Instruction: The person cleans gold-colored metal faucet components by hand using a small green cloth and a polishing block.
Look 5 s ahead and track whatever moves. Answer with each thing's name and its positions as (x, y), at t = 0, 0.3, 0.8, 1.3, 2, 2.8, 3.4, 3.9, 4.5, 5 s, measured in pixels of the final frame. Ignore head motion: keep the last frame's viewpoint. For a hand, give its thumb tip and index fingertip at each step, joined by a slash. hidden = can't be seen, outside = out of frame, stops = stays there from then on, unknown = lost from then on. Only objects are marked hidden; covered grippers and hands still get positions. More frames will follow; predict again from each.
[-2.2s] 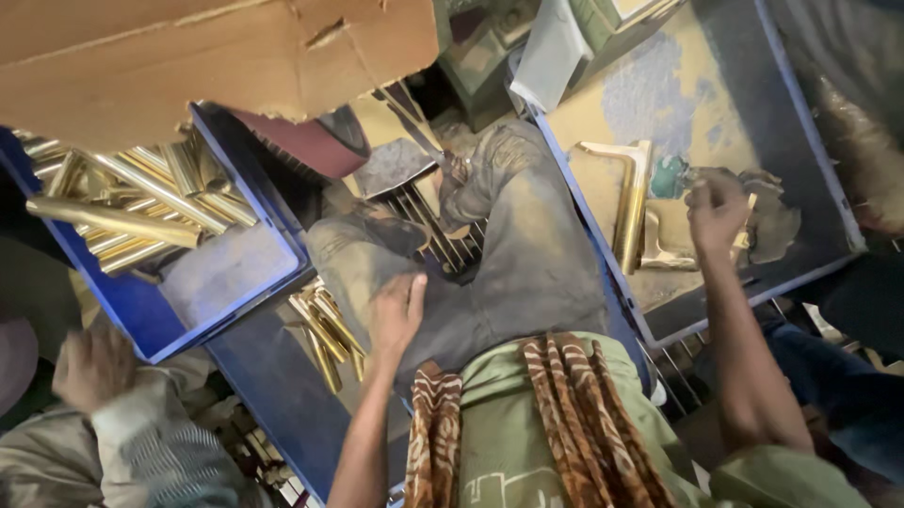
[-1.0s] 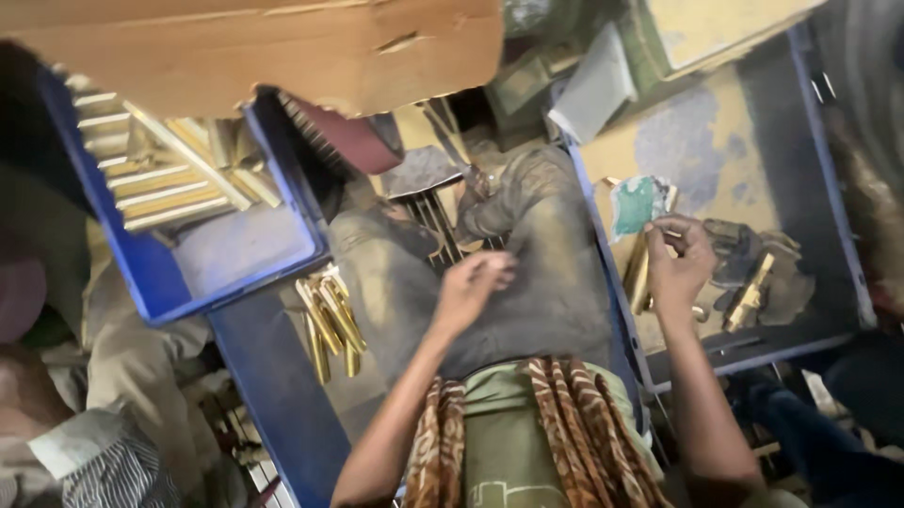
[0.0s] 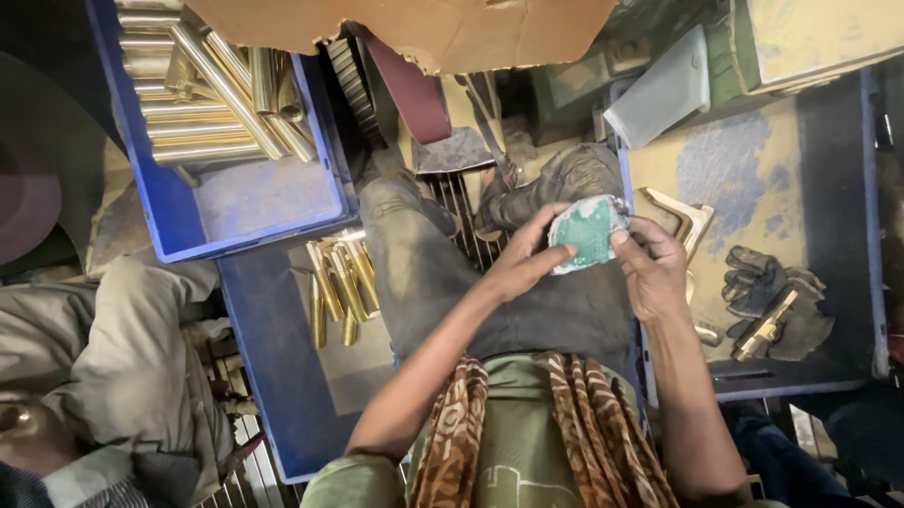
small green cloth: (586, 233) (577, 238) (589, 256) (586, 251) (406, 248) (482, 240) (480, 250) (465, 275) (430, 275) (435, 237)
gold L-shaped faucet body: (689, 240) (689, 240) (689, 240) (689, 240) (679, 261) (724, 265) (584, 255) (519, 298) (453, 281) (473, 192)
left hand: (572, 252)/(578, 215) (576, 237)/(582, 213) (583, 257)/(609, 244) (582, 249)/(602, 227) (405, 244)/(405, 230) (442, 226)/(485, 218) (453, 255)/(486, 224) (480, 269)/(489, 262) (463, 262)/(451, 254) (429, 242)/(435, 224)
right hand: (618, 240)/(619, 223) (606, 244)/(607, 231) (616, 252)/(619, 238) (604, 242)/(619, 229) (674, 250)/(695, 256) (692, 253)/(732, 236) (566, 259)/(603, 230) (527, 271)/(536, 278) (505, 268)/(492, 262) (506, 185)/(503, 191)

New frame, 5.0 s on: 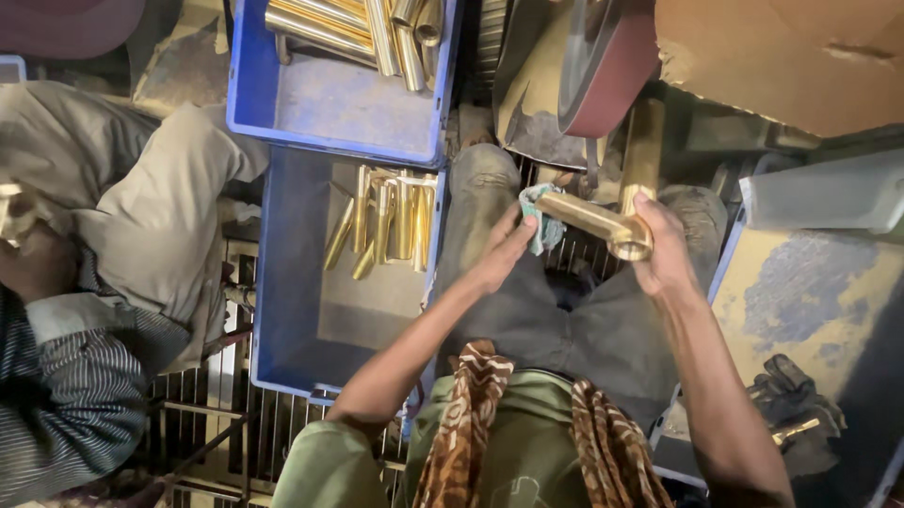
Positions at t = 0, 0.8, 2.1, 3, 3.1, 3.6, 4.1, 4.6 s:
small green cloth: (541, 216) (534, 176) (519, 157) (517, 154) (517, 154) (523, 157) (537, 157) (549, 158)
gold L-shaped faucet body: (636, 198) (612, 170) (587, 142) (583, 143) (583, 142) (589, 148) (603, 150) (617, 155)
left hand: (533, 219)/(539, 201) (541, 180)/(544, 161) (529, 150)/(530, 145) (526, 146)/(527, 144) (526, 147)/(528, 145) (532, 151)/(534, 145) (546, 150)/(548, 144) (560, 151)/(561, 147)
right hand: (643, 197)/(631, 201) (639, 142)/(617, 156) (604, 123)/(579, 136) (600, 129)/(587, 138) (601, 130)/(586, 138) (611, 138)/(600, 144) (630, 131)/(612, 144) (644, 135)/(621, 148)

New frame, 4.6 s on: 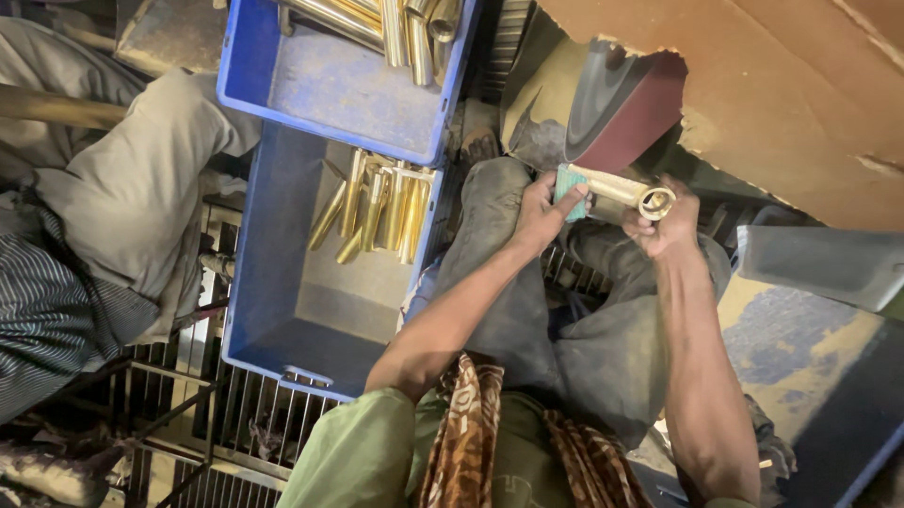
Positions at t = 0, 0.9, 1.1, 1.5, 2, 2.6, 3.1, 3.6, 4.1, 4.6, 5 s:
small green cloth: (571, 192) (553, 263) (568, 285) (590, 295) (589, 264) (591, 225) (580, 214) (577, 210) (568, 278) (587, 308) (567, 246)
gold L-shaped faucet body: (638, 198) (660, 285) (667, 349) (686, 359) (648, 326) (626, 285) (615, 276) (613, 272) (615, 327) (655, 317) (656, 270)
left hand: (583, 188)/(584, 181) (562, 273)/(568, 240) (573, 296)/(581, 260) (597, 307)/(601, 254) (601, 282)/(606, 247) (604, 236)/(605, 204) (596, 215)/(596, 200) (593, 207)/(594, 198) (580, 277)/(596, 261) (596, 316)/(597, 272) (573, 259)/(571, 217)
right hand: (666, 178)/(642, 189) (661, 308)/(643, 285) (623, 357)/(623, 334) (616, 355)/(650, 325) (629, 344)/(667, 322) (627, 295)/(640, 275) (622, 290)/(630, 271) (619, 287)/(629, 267) (635, 334)/(633, 302) (619, 317)/(654, 303) (611, 288)/(636, 254)

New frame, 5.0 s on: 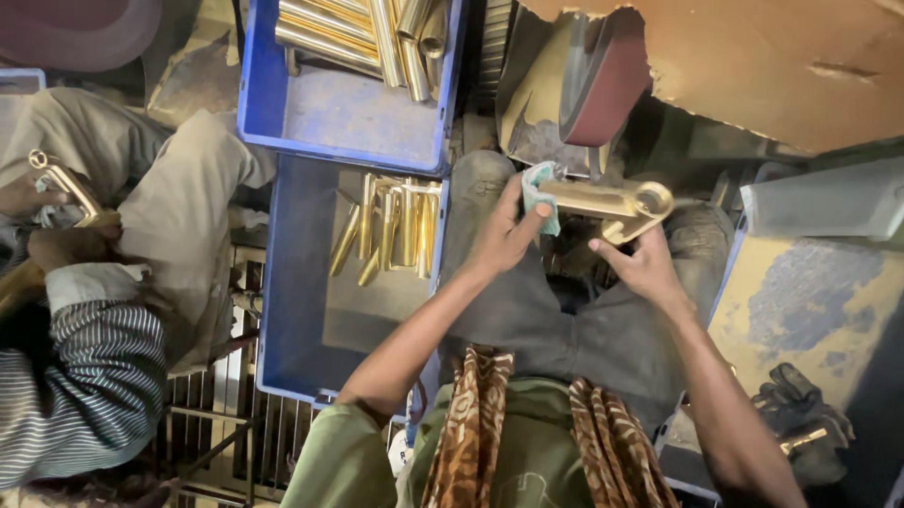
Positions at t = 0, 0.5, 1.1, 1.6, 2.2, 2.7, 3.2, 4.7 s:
small green cloth: (540, 196) (543, 166) (539, 146) (528, 141) (524, 137) (534, 143) (551, 204) (581, 170)
gold L-shaped faucet body: (629, 212) (606, 180) (591, 182) (592, 186) (588, 190) (588, 195) (664, 211) (637, 193)
left hand: (546, 206)/(541, 171) (562, 174)/(541, 154) (556, 150)/(535, 141) (537, 130)/(528, 130) (524, 122)/(533, 130) (531, 123)/(549, 141) (566, 227)/(554, 176) (588, 161)/(591, 156)
right hand: (595, 241)/(613, 206) (583, 205)/(594, 174) (576, 196)/(591, 162) (575, 195)/(599, 156) (570, 189)/(600, 166) (566, 185)/(599, 173) (628, 226)/(650, 195) (619, 200)/(641, 163)

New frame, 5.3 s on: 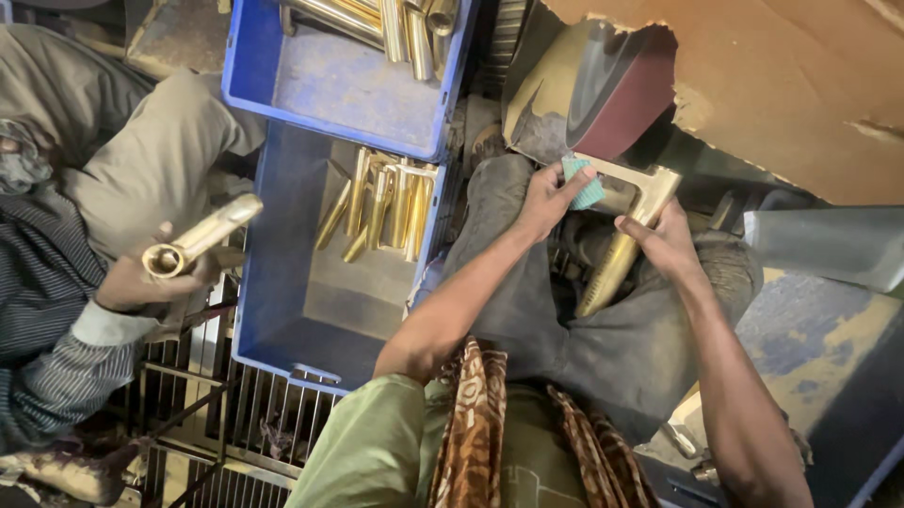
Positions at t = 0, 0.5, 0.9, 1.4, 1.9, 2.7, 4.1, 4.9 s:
small green cloth: (582, 183) (583, 183) (586, 184) (581, 185) (578, 183) (570, 178) (553, 179) (550, 199)
gold L-shaped faucet body: (634, 223) (636, 223) (643, 222) (634, 224) (637, 219) (628, 218) (609, 222) (609, 235)
left hand: (586, 171)/(594, 170) (587, 169)/(594, 171) (592, 178)/(597, 174) (587, 169)/(592, 170) (583, 174)/(587, 168) (577, 166)/(581, 164) (562, 163)/(565, 165) (552, 183)/(559, 185)
right hand: (620, 219)/(640, 188) (620, 221)/(631, 188) (627, 222)/(647, 185) (622, 219)/(635, 188) (620, 219)/(642, 177) (613, 215)/(633, 175) (597, 213)/(606, 191) (596, 233)/(609, 200)

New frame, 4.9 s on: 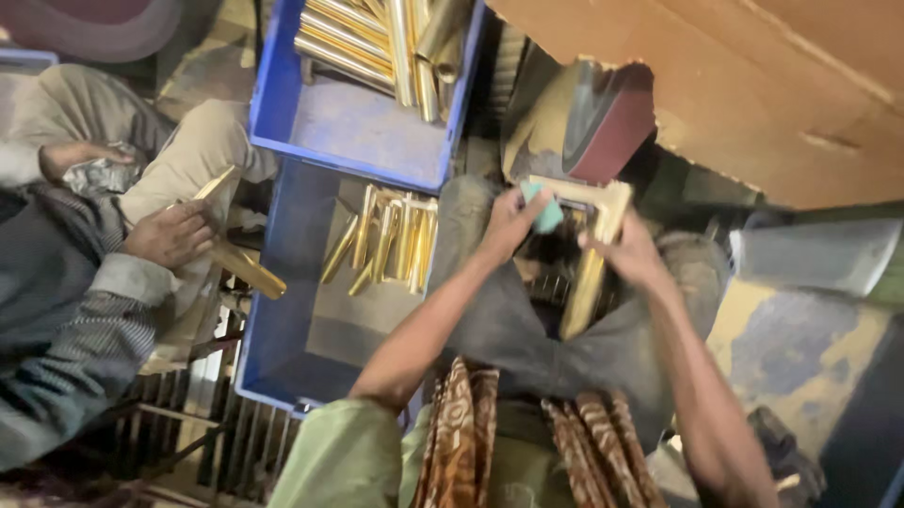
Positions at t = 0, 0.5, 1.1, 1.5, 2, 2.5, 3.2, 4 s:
small green cloth: (541, 207) (545, 293) (561, 327) (572, 350) (585, 380) (546, 351) (501, 264) (560, 241)
gold L-shaped faucet body: (597, 240) (583, 334) (577, 360) (578, 338) (590, 330) (555, 362) (611, 306) (640, 261)
left hand: (542, 192)/(549, 196) (550, 296)/(571, 269) (571, 324)/(581, 299) (580, 360)/(586, 328) (589, 406)/(600, 371) (553, 359)/(573, 332) (498, 258)/(503, 245) (582, 269)/(572, 219)
right hand: (585, 239)/(597, 209) (549, 343)/(572, 327) (554, 362)/(579, 344) (562, 361)/(578, 327) (557, 365)/(588, 327) (561, 363)/(559, 326) (623, 321)/(635, 297) (644, 275)/(656, 245)

